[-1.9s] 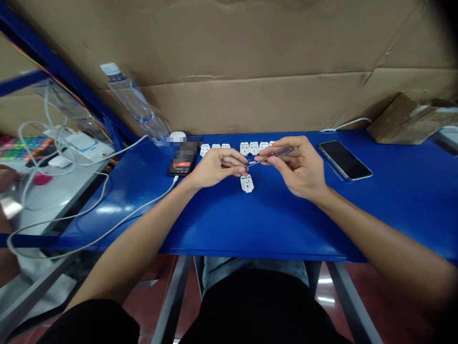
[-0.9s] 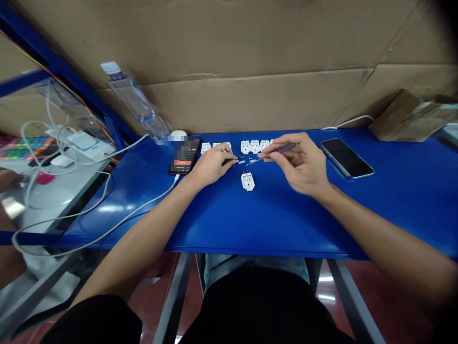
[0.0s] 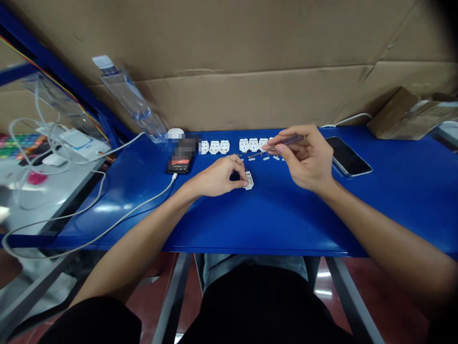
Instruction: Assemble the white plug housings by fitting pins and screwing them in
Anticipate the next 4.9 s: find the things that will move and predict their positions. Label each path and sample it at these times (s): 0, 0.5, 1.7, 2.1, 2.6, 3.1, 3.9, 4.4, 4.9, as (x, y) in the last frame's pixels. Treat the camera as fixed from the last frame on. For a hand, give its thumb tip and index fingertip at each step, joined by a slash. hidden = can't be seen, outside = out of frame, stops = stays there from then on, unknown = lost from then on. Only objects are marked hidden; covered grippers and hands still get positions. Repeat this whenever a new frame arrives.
thin purple screwdriver: (278, 145) (271, 155) (261, 166) (262, 166) (261, 162) (260, 162) (259, 161) stops
right hand: (275, 149)/(279, 135) (272, 159)/(270, 143) (262, 175)/(249, 150) (259, 171)/(249, 150) (258, 171)/(252, 150) (258, 167)/(251, 150) (255, 167)/(256, 149) (257, 166)/(248, 150) (256, 168)/(247, 157)

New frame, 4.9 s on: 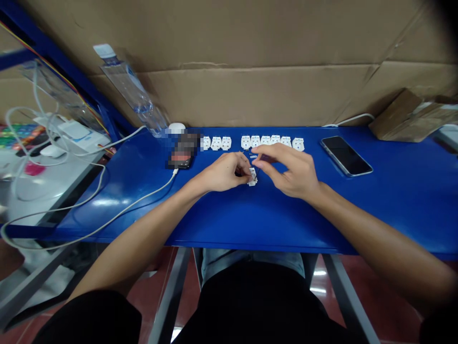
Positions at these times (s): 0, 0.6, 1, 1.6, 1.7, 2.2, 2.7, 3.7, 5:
thin purple screwdriver: (258, 159) (258, 159) (259, 160) (262, 161) (261, 160) (277, 147) (277, 146) (276, 147) (264, 162)
left hand: (249, 179)/(253, 182) (249, 179)/(252, 182) (251, 178)/(252, 182) (249, 184)/(250, 183) (249, 184)/(249, 184) (228, 163)/(235, 158) (235, 161)/(235, 165) (247, 161)/(244, 164) (251, 180)/(251, 183)
right hand: (258, 164)/(249, 152) (260, 164)/(246, 150) (259, 165)/(254, 159) (261, 166)/(254, 159) (260, 166)/(254, 159) (278, 146)/(275, 128) (275, 146)/(276, 128) (277, 154)/(280, 140) (260, 172)/(259, 147)

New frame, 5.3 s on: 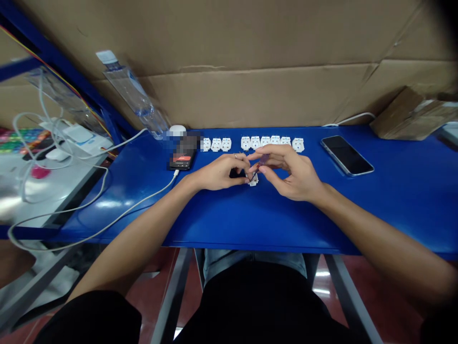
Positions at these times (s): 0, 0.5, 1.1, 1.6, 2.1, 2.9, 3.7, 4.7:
thin purple screwdriver: (261, 163) (259, 163) (261, 158) (261, 157) (263, 159) (261, 158) (262, 158) (282, 144)
white plug housing: (253, 178) (253, 178) (258, 176) (259, 176) (259, 175) (259, 175) (259, 175) (233, 141)
left hand: (251, 181)/(251, 183) (249, 182)/(252, 182) (254, 180)/(256, 181) (255, 180)/(257, 180) (255, 181)/(257, 179) (255, 181)/(257, 180) (255, 180)/(257, 179) (235, 149)/(235, 140)
right hand: (262, 172)/(256, 151) (261, 172)/(253, 148) (263, 164)/(252, 143) (262, 164)/(251, 143) (261, 164)/(253, 144) (260, 163)/(249, 144) (260, 163)/(254, 153) (284, 139)/(284, 131)

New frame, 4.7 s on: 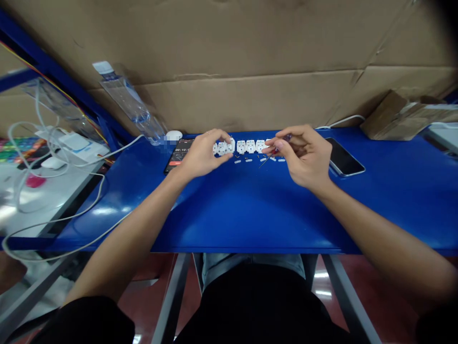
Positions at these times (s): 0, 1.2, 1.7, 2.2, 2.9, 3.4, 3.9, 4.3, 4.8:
white plug housing: (241, 147) (243, 147) (251, 179) stops
left hand: (232, 153)/(232, 144) (239, 151)/(241, 151) (247, 183)/(247, 184) (231, 155)/(238, 154) (241, 159)/(238, 158) (246, 153)/(238, 162) (246, 153)/(240, 165) (250, 158)/(239, 174) (254, 189)/(242, 171)
right hand: (278, 143)/(277, 136) (272, 150)/(271, 145) (274, 148)/(275, 142) (269, 153)/(269, 145) (265, 159)/(264, 148) (275, 152)/(275, 144) (274, 154)/(274, 146) (276, 159)/(275, 145) (277, 153)/(283, 134)

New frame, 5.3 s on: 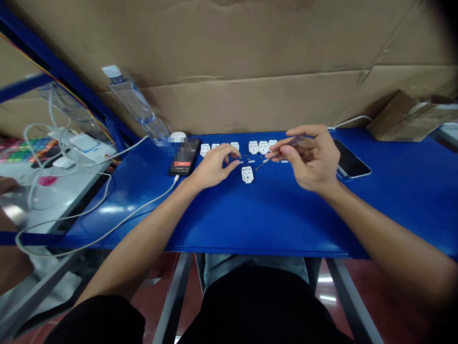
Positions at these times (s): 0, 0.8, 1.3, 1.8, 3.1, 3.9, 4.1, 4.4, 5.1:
thin purple screwdriver: (281, 151) (280, 152) (278, 153) (272, 157) (252, 158) stops
left hand: (238, 162)/(240, 159) (237, 164)/(237, 167) (247, 177)/(247, 180) (247, 177)/(248, 180) (244, 179)/(248, 181) stops
right hand: (280, 150)/(287, 134) (279, 152)/(283, 136) (276, 154)/(279, 138) (266, 165)/(265, 150) (252, 161)/(240, 146) (251, 161)/(243, 147) (253, 161)/(241, 146) stops

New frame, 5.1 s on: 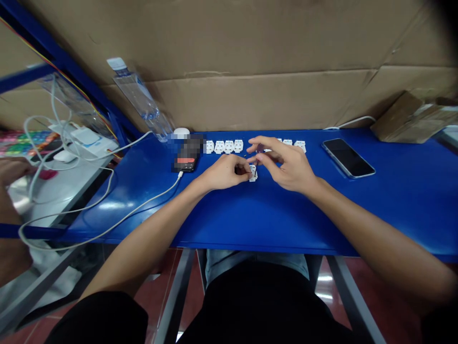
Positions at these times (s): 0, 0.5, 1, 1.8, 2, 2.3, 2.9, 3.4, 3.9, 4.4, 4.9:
thin purple screwdriver: (258, 154) (258, 155) (258, 155) (259, 156) (259, 155) (260, 156) (261, 156) (275, 139) (264, 146) (263, 146) (268, 149)
left hand: (248, 177)/(251, 179) (249, 176)/(252, 179) (248, 177)/(252, 179) (249, 177)/(252, 179) (249, 174)/(249, 176) (249, 180)/(249, 178) (251, 181)/(251, 180) (244, 170)/(241, 161) (237, 161)/(236, 152) (243, 158)/(241, 158) (252, 169)/(253, 170)
right hand: (260, 157)/(246, 142) (256, 160)/(251, 144) (257, 159)/(246, 144) (257, 160)/(248, 145) (261, 159)/(249, 144) (260, 161)/(249, 146) (254, 160)/(253, 147) (269, 141)/(277, 135) (257, 150)/(265, 145) (262, 147)/(271, 141) (265, 152)/(264, 138)

